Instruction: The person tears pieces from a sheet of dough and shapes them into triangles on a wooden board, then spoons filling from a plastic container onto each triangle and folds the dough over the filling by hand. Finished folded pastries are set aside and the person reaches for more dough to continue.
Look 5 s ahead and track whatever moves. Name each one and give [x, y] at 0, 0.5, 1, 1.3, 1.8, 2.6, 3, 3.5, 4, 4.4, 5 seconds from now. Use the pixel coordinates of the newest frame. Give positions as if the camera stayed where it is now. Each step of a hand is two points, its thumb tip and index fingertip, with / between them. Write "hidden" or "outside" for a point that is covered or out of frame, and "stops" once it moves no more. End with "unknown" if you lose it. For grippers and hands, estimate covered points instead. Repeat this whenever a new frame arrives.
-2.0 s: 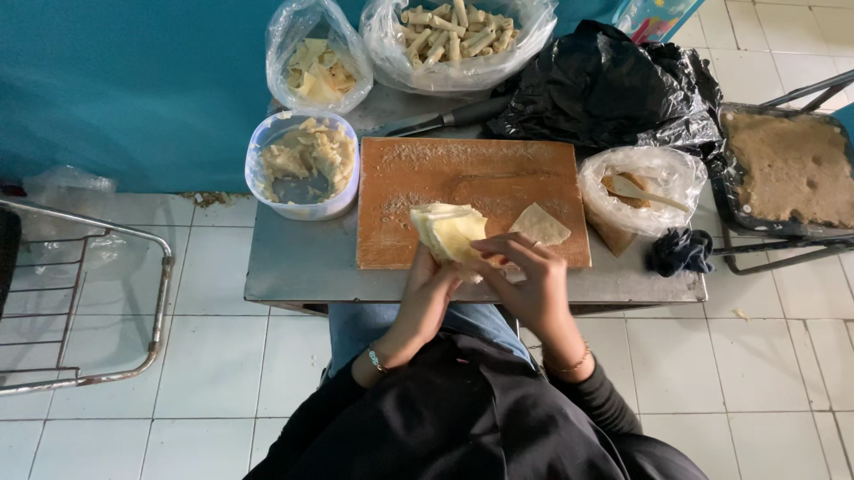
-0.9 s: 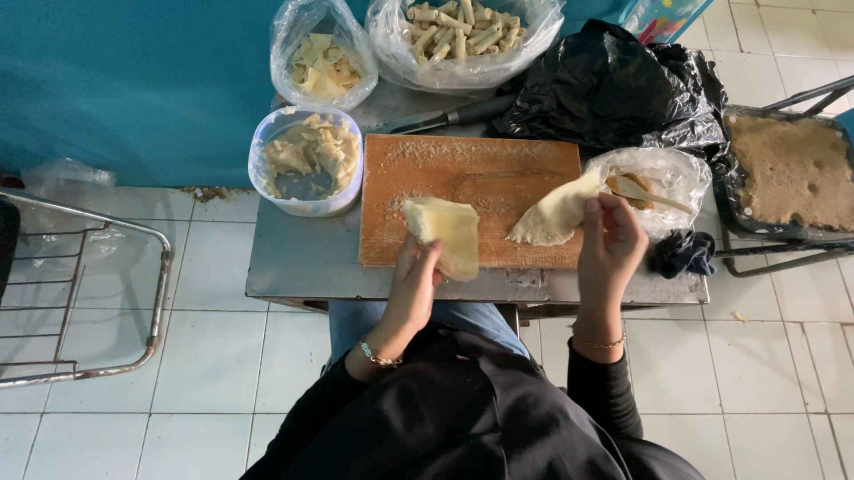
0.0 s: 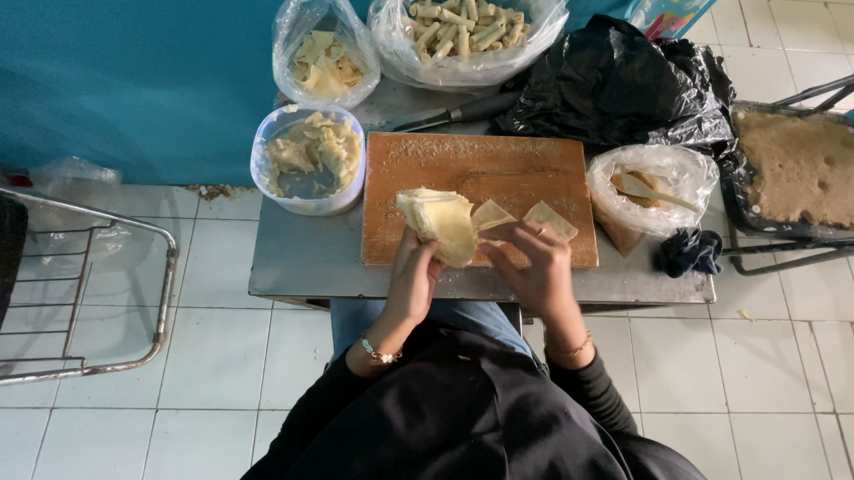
stack of dough wrappers: [439, 223] [446, 221] [422, 213] [374, 194] [404, 200] [458, 216] [447, 224] [441, 220] [467, 219] [459, 223] [366, 265]
triangular dough wrapper: hidden hidden [578, 194] [453, 216] [464, 226] [490, 251] stops
triangular dough wrapper: hidden hidden hidden hidden hidden hidden [541, 190] [532, 169] [596, 164] stops
triangular dough wrapper: hidden hidden hidden hidden hidden hidden hidden hidden hidden [479, 235] [478, 165]
left hand: [432, 245]/[435, 215] [449, 256]/[456, 228] [402, 227]/[404, 203] [348, 221]/[342, 185] [396, 226]/[393, 194] [463, 250]/[464, 228] [431, 234]/[434, 214] [420, 234]/[424, 214] [423, 239]/[453, 220] [459, 243]/[452, 219] [345, 265]/[331, 237]
right hand: [483, 245]/[485, 233] [470, 248]/[473, 239] [582, 197]/[579, 193] [441, 236]/[441, 232] [453, 234]/[454, 219] [479, 243]/[479, 234] [573, 200]/[565, 203] [536, 185]/[538, 180] [453, 255]/[467, 236] [490, 229]/[489, 224] [477, 187]/[482, 181]

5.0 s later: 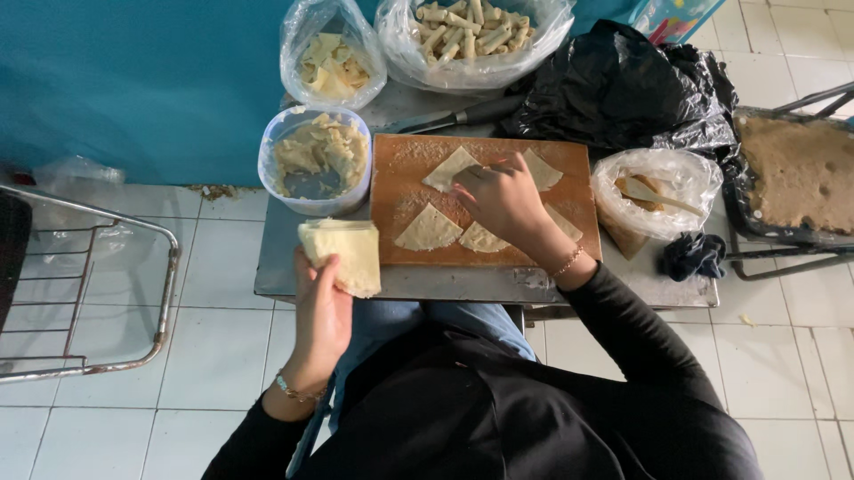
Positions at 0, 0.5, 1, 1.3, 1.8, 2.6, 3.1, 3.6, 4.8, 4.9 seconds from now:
stack of dough wrappers: [343, 253] [343, 255] [328, 236] [342, 261] stops
triangular dough wrapper: [452, 171] [462, 170] [473, 169] stops
left hand: [335, 262]/[323, 237] [340, 264]/[293, 225] [383, 259]/[361, 216] [387, 259]/[362, 217] [386, 261]/[361, 216] [439, 283]/[439, 244] [438, 284]/[442, 245] [441, 282]/[442, 243] [509, 292]/[507, 244] [510, 291]/[509, 246]
right hand: [453, 190]/[457, 184] [384, 166]/[383, 155] [273, 174]/[293, 152] [250, 175]/[274, 155] [267, 155]/[276, 131] [471, 229]/[479, 178] [463, 251]/[466, 232] [448, 277]/[439, 235] [537, 238]/[524, 205] [533, 244]/[525, 200]

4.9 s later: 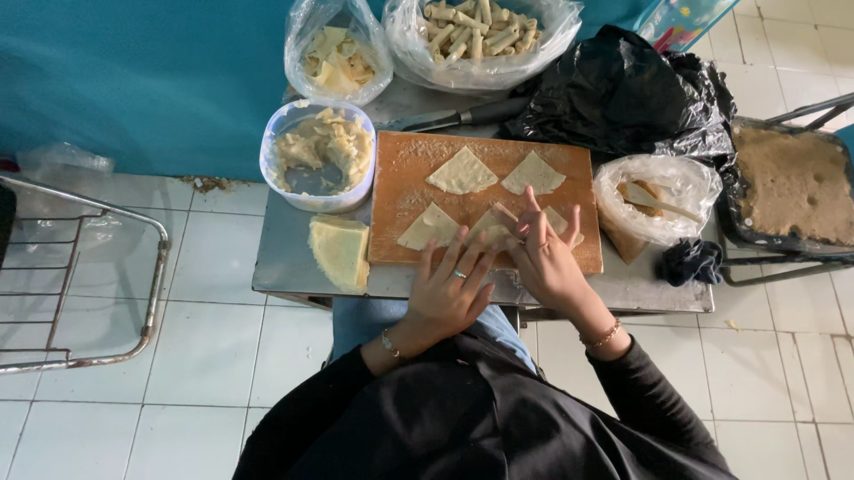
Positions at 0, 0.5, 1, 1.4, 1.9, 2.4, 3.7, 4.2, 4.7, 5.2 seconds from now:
right hand: [514, 244]/[509, 205] [501, 253]/[501, 208] [486, 272]/[498, 234] [481, 272]/[511, 236] [470, 277]/[494, 244] [479, 270]/[511, 224] [555, 249]/[567, 228] [532, 250]/[552, 211] [563, 263]/[563, 231] [554, 257]/[559, 222]

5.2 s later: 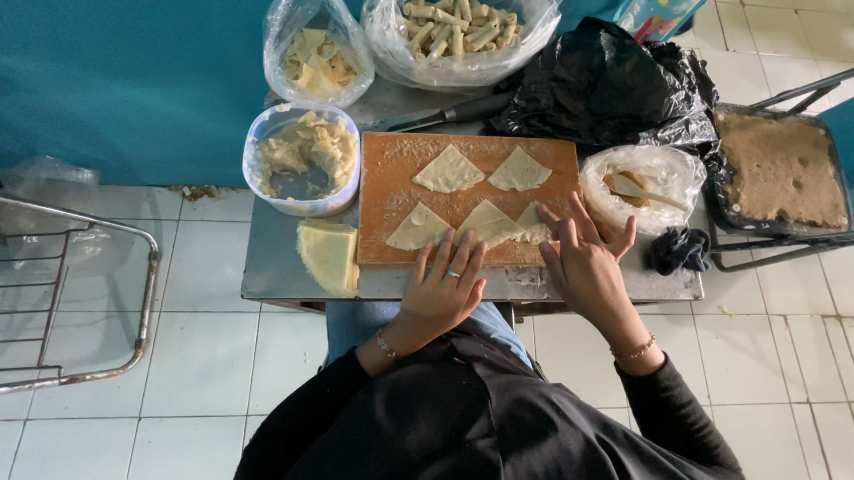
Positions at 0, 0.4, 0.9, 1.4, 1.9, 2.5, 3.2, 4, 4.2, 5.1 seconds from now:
left hand: [480, 281]/[481, 242] [480, 281]/[481, 241] [480, 281]/[480, 242] [476, 279]/[476, 240] [475, 278]/[475, 239] [470, 277]/[471, 240] [439, 278]/[437, 268] [409, 270]/[398, 252] [409, 267]/[397, 245] [450, 222]/[436, 188]
right hand: [541, 246]/[544, 211] [550, 231]/[548, 206] [545, 241]/[536, 202] [540, 235]/[529, 201] [549, 235]/[545, 202] [541, 251]/[538, 212] [419, 251]/[410, 209] [400, 279]/[413, 228] [409, 274]/[430, 230] [447, 180]/[437, 141]

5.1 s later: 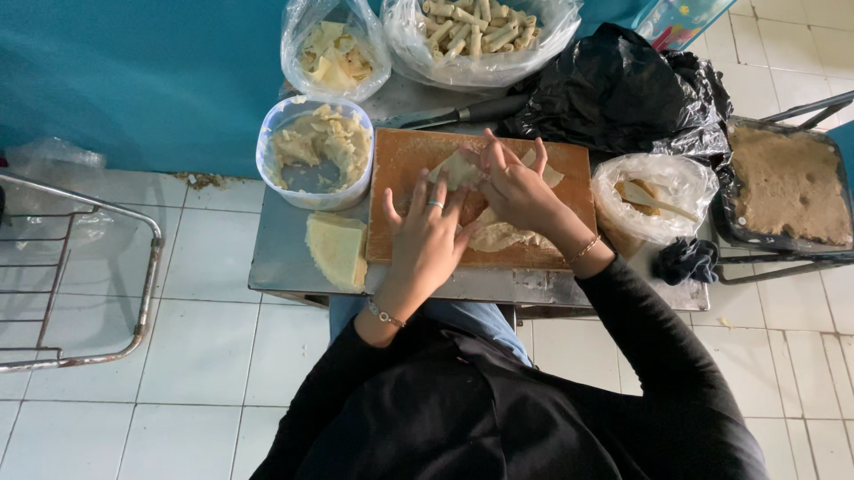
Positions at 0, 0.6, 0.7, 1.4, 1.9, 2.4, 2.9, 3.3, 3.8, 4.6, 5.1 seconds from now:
left hand: [475, 225]/[462, 187] [477, 220]/[458, 185] [477, 223]/[457, 187] [475, 220]/[448, 186] [473, 219]/[446, 182] [478, 230]/[453, 188] [481, 254]/[481, 221] [466, 254]/[466, 226] [466, 255]/[464, 230] [481, 222]/[469, 189] [494, 218]/[473, 184]
right hand: [475, 179]/[465, 136] [463, 186]/[459, 147] [463, 186]/[459, 146] [456, 179]/[450, 140] [462, 181]/[464, 151] [452, 180]/[451, 152] [307, 157]/[313, 137] [270, 167]/[289, 145] [282, 154]/[288, 138] [495, 155]/[497, 145] [490, 183]/[491, 172]

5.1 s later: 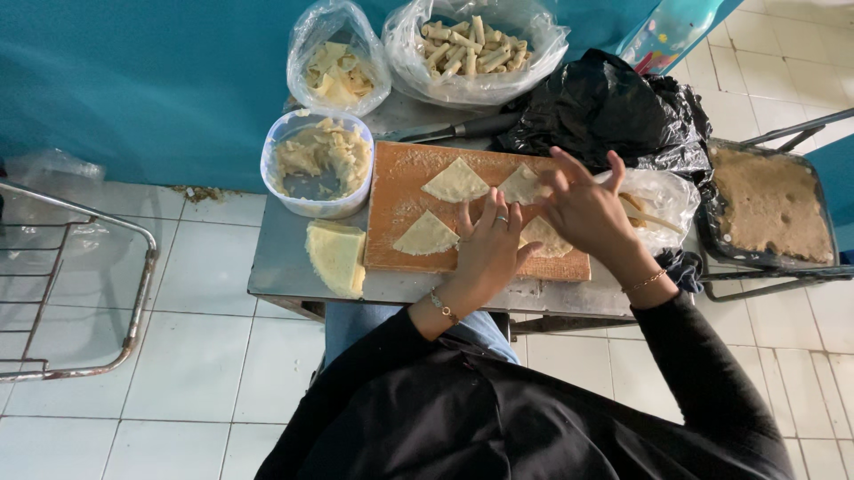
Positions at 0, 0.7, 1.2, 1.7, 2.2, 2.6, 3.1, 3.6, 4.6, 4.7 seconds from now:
left hand: [540, 245]/[514, 203] [540, 246]/[518, 206] [533, 244]/[518, 203] [529, 248]/[519, 203] [485, 220]/[474, 190] [464, 222]/[453, 202] [463, 222]/[452, 196] [454, 222]/[452, 197] [480, 278]/[481, 255] [481, 280]/[481, 258]
right hand: [537, 201]/[537, 188] [512, 211]/[509, 161] [516, 207]/[529, 166] [501, 221]/[518, 175] [494, 189]/[486, 177] [477, 205]/[461, 182] [459, 203]/[452, 171] [454, 243]/[457, 185] [500, 270]/[491, 235] [509, 265]/[505, 225]

